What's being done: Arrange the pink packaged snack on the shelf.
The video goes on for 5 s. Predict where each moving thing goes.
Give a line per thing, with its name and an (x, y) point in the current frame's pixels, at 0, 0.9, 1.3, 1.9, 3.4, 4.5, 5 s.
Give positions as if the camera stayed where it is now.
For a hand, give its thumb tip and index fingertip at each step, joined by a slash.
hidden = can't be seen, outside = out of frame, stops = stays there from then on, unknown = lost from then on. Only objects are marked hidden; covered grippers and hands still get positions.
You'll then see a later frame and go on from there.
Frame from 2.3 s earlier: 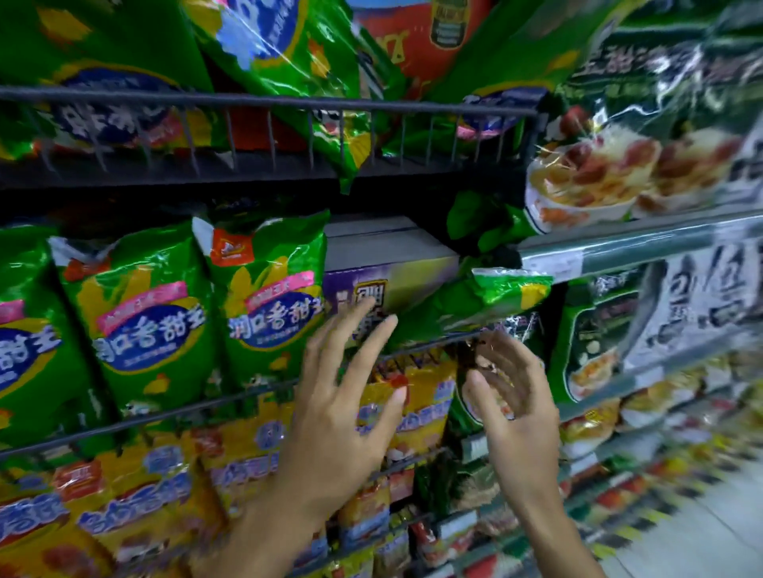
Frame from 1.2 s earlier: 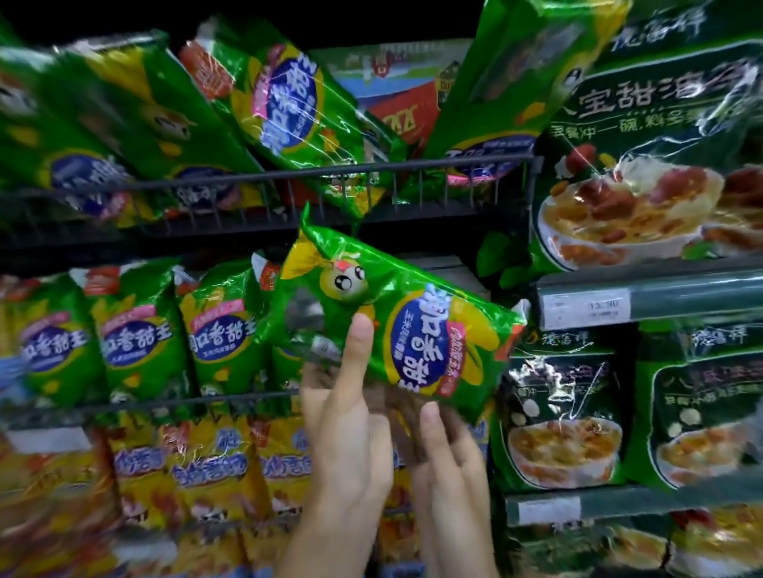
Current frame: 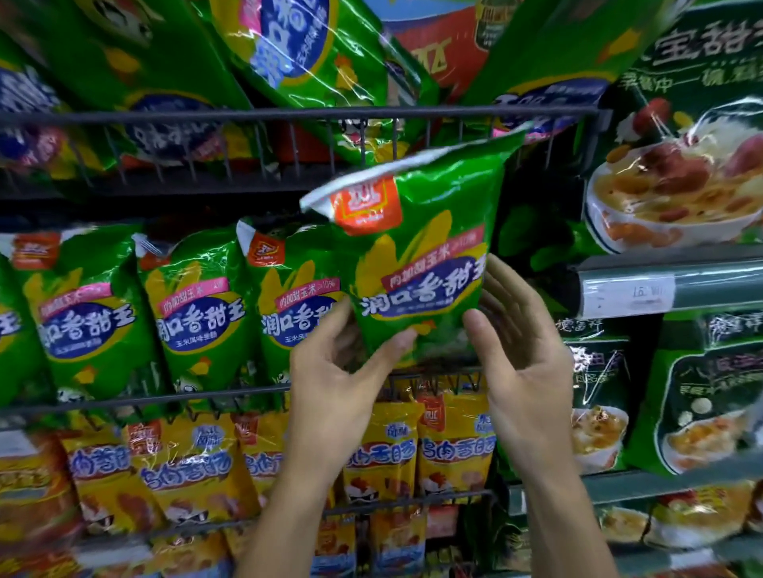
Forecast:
green corn sausage packet: (420, 262) (427, 295) (432, 300) (438, 280) stops
green corn sausage packet: (560, 60) (560, 60) (560, 60) (560, 60) (560, 60) outside outside
left hand: (411, 340)/(390, 291) (402, 343)/(379, 277) (339, 359)/(319, 302) (286, 372)/(268, 322) (504, 74)/outside outside outside
right hand: (471, 314)/(490, 259) (459, 334)/(472, 284) (466, 338)/(482, 291) (326, 356)/(350, 314) (651, 100)/(683, 25) (602, 20)/outside unknown

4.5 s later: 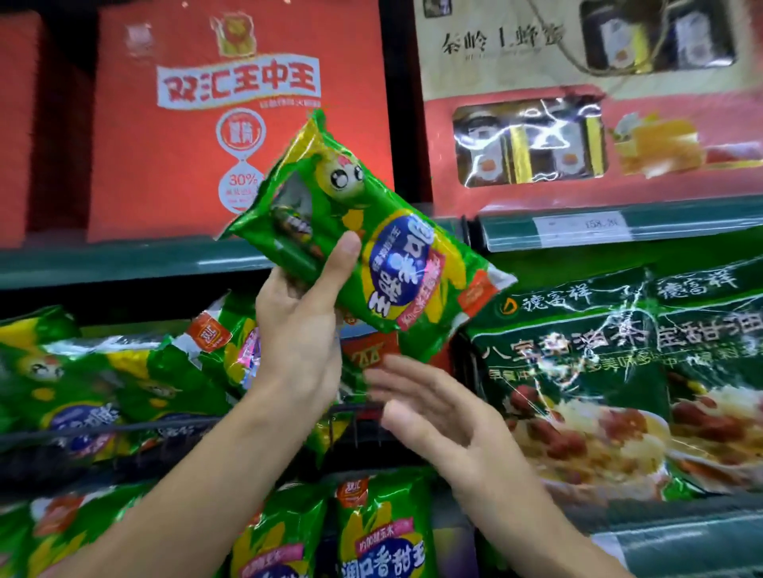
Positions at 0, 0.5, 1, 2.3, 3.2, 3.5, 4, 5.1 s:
green corn sausage packet: (370, 244) (427, 294) (436, 314) (414, 313) (425, 338) (428, 342) (420, 338) (412, 341)
left hand: (354, 246)/(340, 228) (379, 304)/(387, 296) (418, 365)/(417, 306) (385, 343)/(371, 301) (407, 362)/(365, 289) (399, 369)/(408, 315) (404, 368)/(393, 296) (395, 362)/(377, 294)

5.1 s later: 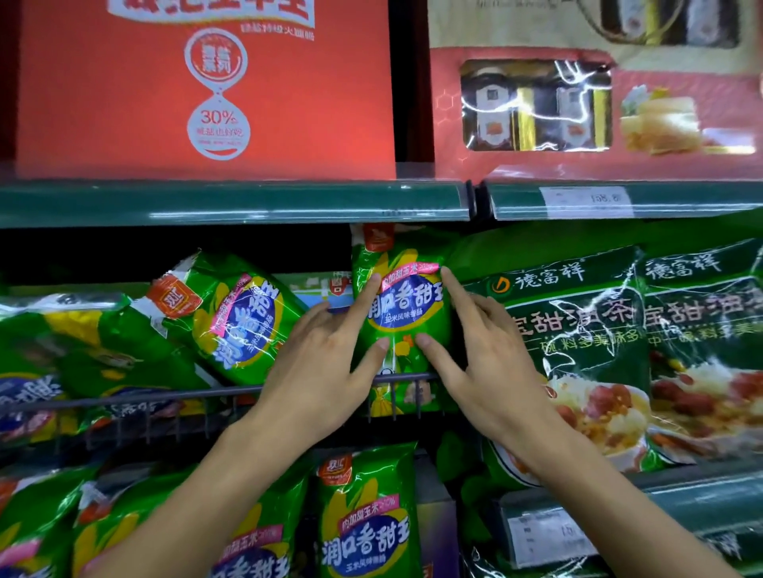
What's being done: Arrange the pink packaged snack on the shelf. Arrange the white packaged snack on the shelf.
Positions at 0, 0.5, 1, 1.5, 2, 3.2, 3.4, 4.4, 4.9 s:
green corn sausage packet: (238, 322) (238, 322) (238, 322) (238, 322) (247, 326) (247, 321) (257, 314) (283, 275) (285, 308)
left hand: (388, 333)/(371, 259) (386, 332)/(374, 260) (378, 338)/(365, 267) (243, 427)/(267, 367) (190, 449)/(217, 404) (175, 408)/(204, 374) (184, 402)/(200, 355) (255, 333)/(241, 277) (254, 379)/(262, 292)
right hand: (420, 333)/(448, 266) (422, 324)/(442, 261) (408, 311)/(434, 250) (281, 340)/(289, 290) (254, 346)/(297, 293) (282, 344)/(315, 295) (294, 339)/(328, 295) (329, 324)/(346, 295) (332, 358)/(345, 294)

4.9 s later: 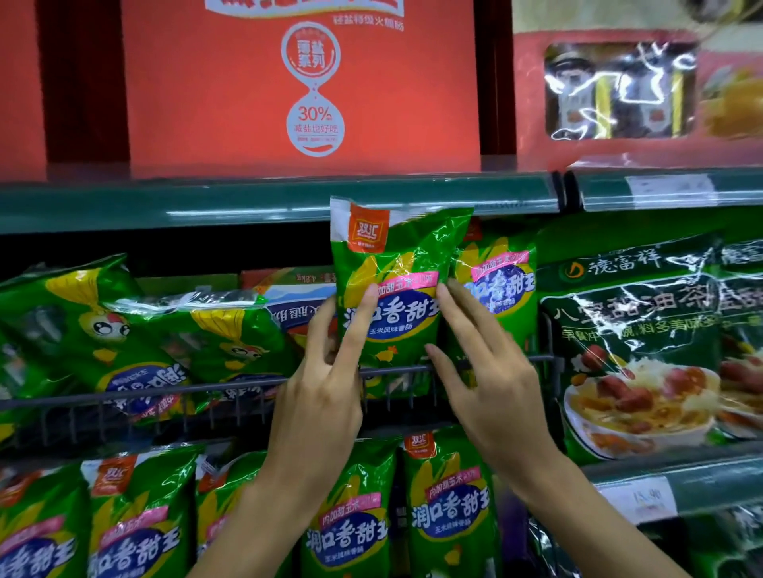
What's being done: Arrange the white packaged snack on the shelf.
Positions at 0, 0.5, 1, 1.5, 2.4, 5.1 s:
green corn sausage packet: (393, 300) (384, 300) (379, 294) (388, 293) (394, 297) (391, 301)
green corn sausage packet: (221, 348) (221, 348) (221, 348) (221, 348) (221, 348) (245, 525)
left hand: (353, 365)/(371, 286) (375, 345)/(368, 270) (381, 340)/(361, 270) (386, 335)/(371, 264) (420, 349)/(412, 286) (187, 560)/(194, 502)
right hand: (428, 345)/(444, 286) (403, 353)/(431, 300) (396, 361)/(425, 305) (383, 370)/(424, 319) (441, 337)/(471, 276) outside/(377, 531)

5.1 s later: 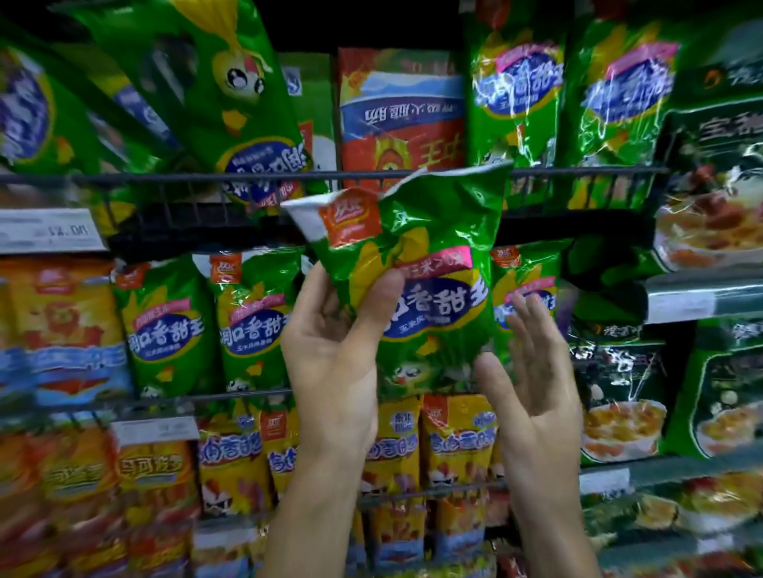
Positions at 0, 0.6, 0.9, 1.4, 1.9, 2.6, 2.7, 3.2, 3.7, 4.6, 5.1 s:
green corn sausage packet: (415, 280) (489, 188) (478, 93) (458, 0) (416, 37) (418, 109) (415, 104) (409, 91) (402, 87) (401, 84) (398, 94)
left hand: (399, 288)/(374, 256) (433, 312)/(414, 245) (423, 204)/(394, 155) (409, 108)/(372, 45) (375, 106)/(357, 105) (375, 146)/(368, 77) (384, 143)/(382, 68) (407, 136)/(389, 38) (396, 131)/(380, 38) (457, 111)/(447, 33) (454, 96)/(454, 26)
right hand: (478, 352)/(530, 288) (531, 241)/(519, 217) (517, 167)/(505, 126) (453, 140)/(516, 69) (447, 131)/(472, 77) (454, 155)/(485, 98) (449, 150)/(478, 87) (418, 168)/(452, 124) (424, 167)/(452, 120) (460, 111)/(479, 49) (463, 94)/(484, 48)

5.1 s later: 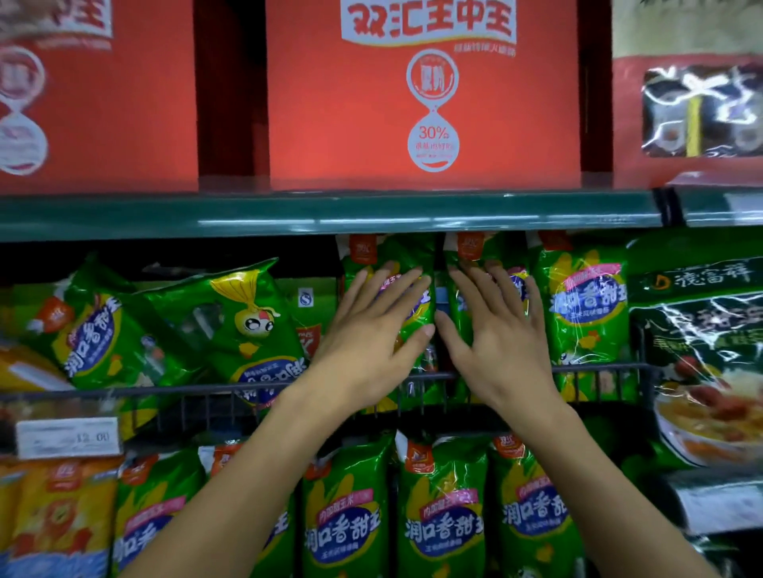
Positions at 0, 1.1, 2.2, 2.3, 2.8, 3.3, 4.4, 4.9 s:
green corn sausage packet: (232, 334) (232, 334) (232, 334) (232, 334) (219, 335) (191, 255) (158, 387) (174, 386)
left hand: (431, 318)/(428, 266) (400, 358)/(360, 293) (381, 394)/(385, 347) (330, 420)/(339, 379) (201, 411)/(179, 335) (196, 379)/(149, 279) (197, 308)/(192, 268) (204, 301)/(231, 299)
right hand: (442, 310)/(457, 272) (406, 377)/(436, 328) (416, 401)/(436, 348) (413, 407)/(423, 357) (252, 381)/(294, 309) (241, 296)/(252, 277) (206, 379)/(250, 295) (215, 373)/(233, 351)

